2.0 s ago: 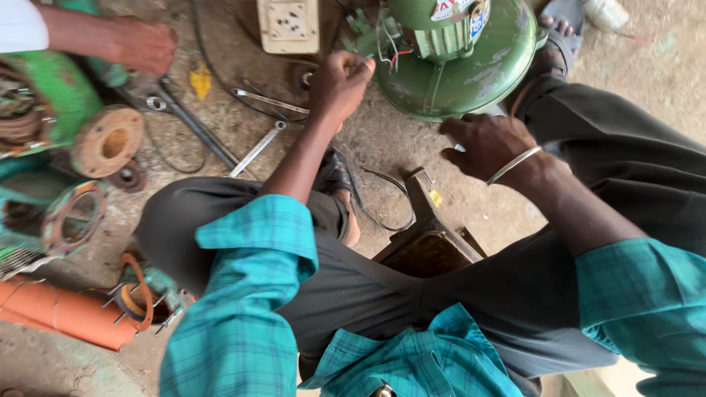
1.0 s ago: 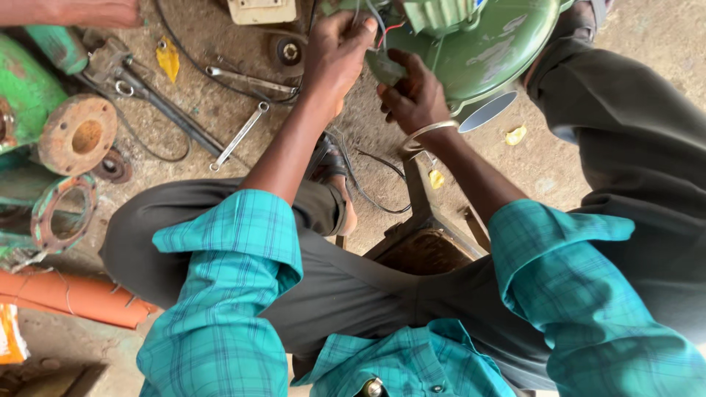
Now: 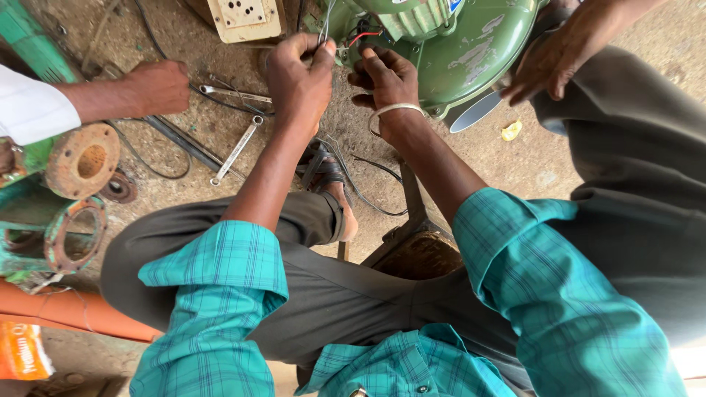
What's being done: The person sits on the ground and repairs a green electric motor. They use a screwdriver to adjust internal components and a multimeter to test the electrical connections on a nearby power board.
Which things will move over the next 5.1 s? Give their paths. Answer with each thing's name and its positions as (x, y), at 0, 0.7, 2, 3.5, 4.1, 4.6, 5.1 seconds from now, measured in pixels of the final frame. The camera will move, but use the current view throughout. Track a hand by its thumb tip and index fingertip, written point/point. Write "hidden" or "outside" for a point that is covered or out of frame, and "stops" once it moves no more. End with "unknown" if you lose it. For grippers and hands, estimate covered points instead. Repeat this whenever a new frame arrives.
left hand: (331, 44)/(331, 47) (317, 19)/(308, 33) outside (343, 59)/(338, 54) (351, 24)/(342, 20) (347, 63)/(344, 56) (324, 9)/outside
right hand: (365, 42)/(358, 47) (354, 22)/(353, 30) (354, 10)/(352, 16) (354, 22)/(348, 43) (365, 26)/(363, 46) (361, 18)/(359, 41) (363, 18)/(361, 33)

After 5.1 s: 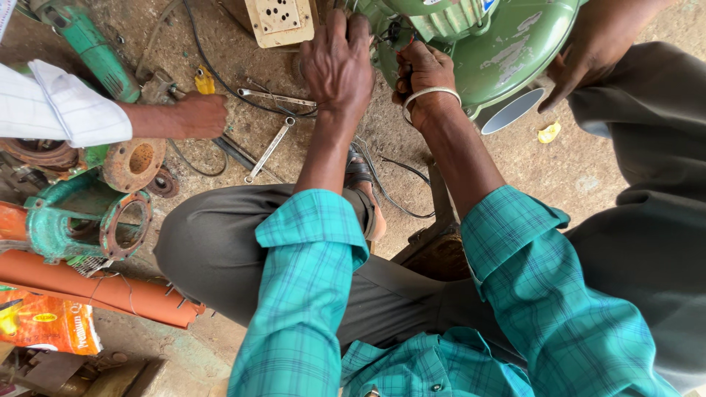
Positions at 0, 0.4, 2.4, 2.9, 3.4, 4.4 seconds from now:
green electric blower motor: (469, 42) (469, 42) (469, 42) hidden hidden outside
left hand: (362, 25)/(356, 13) (318, 23)/(316, 17) (344, 36)/(348, 15) (289, 86)/(288, 91) (398, 152)/(393, 142) outside
right hand: (401, 34)/(399, 47) (399, 48)/(395, 66) (534, 83)/(539, 34) unknown

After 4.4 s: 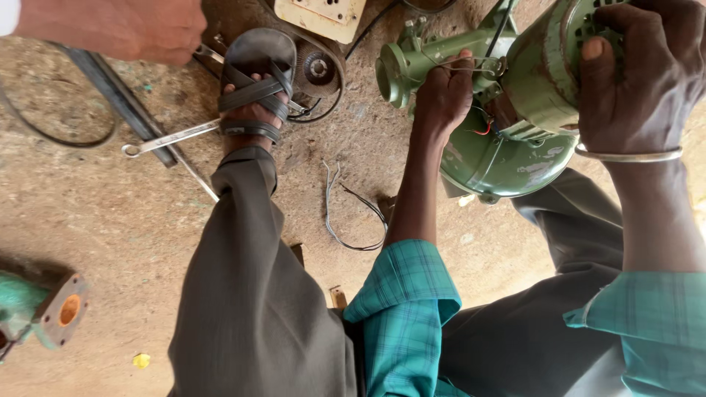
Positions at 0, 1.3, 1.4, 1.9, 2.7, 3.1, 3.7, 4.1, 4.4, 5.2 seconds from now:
green electric blower motor: (518, 105) (518, 117) (519, 119) (509, 120) (510, 116) (513, 124) (513, 100) stops
left hand: (467, 44)/(481, 65) (473, 65)/(500, 59) (465, 78)/(490, 69) (471, 87)/(467, 67) (485, 65)/(456, 112) (476, 76)/(462, 112) (445, 120)/(451, 98) (463, 119)/(465, 104) (476, 113)/(480, 98) (447, 75)/(452, 65)
right hand: (598, 60)/(611, 37) (582, 67)/(591, 49) (580, 73)/(589, 60) (581, 72)/(584, 61) (587, 67)/(588, 59) (587, 78)/(593, 71) (497, 117)/(493, 109) (472, 112)/(475, 114) (533, 82)/(530, 88) (531, 69)/(534, 66)

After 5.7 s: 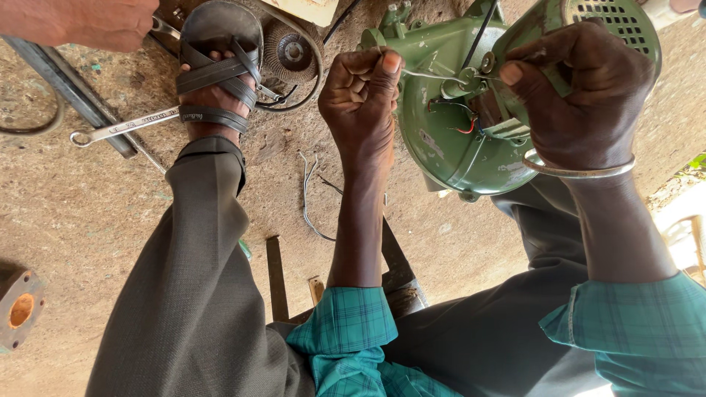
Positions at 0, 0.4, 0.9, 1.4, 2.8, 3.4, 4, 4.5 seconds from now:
left hand: (391, 61)/(386, 62) (400, 62)/(399, 51) (432, 74)/(431, 52) (421, 72)/(420, 51) (404, 65)/(407, 66) (402, 64)/(407, 68) (408, 61)/(411, 59) (413, 56)/(413, 59)
right hand: (516, 71)/(527, 69) (491, 73)/(497, 64) (477, 88)/(469, 77) (439, 111)/(442, 109) (463, 21)/(460, 23) (477, 24)/(476, 26) (475, 23)/(483, 24) (471, 24)/(479, 19)

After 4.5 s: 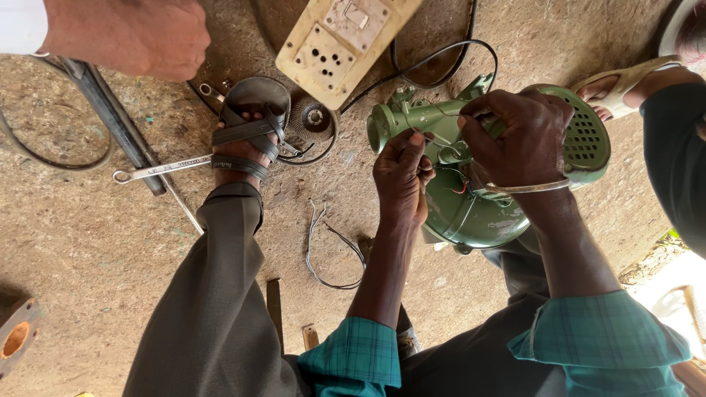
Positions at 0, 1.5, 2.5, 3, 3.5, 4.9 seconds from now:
left hand: (417, 138)/(416, 139) (432, 143)/(435, 142) (440, 153)/(444, 154) (433, 150)/(438, 149) (443, 149)/(444, 149) (368, 116)/(329, 85)
right hand: (463, 121)/(470, 117) (463, 118)/(473, 119) (447, 121)/(460, 122) (448, 121)/(462, 122) (465, 120)/(474, 112) (484, 119)/(489, 115)

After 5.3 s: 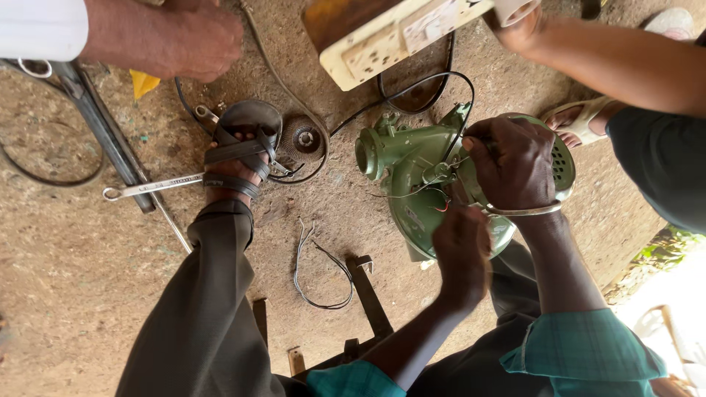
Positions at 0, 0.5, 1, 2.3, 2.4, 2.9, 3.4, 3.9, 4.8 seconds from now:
left hand: (475, 209)/(480, 230) (448, 190)/(451, 203) (434, 187)/(441, 191) (442, 182)/(444, 182) (440, 180)/(441, 180) (427, 182)/(428, 181) (423, 180)/(425, 181) (424, 180)/(426, 182) (417, 174)/(417, 174)
right hand: (465, 138)/(473, 139) (460, 138)/(468, 141) (455, 143)/(467, 146) (455, 149)/(461, 150) (456, 148)/(461, 150) (453, 150)/(461, 153) (446, 155)/(454, 155) (442, 152)/(448, 152) (434, 141)/(443, 143)

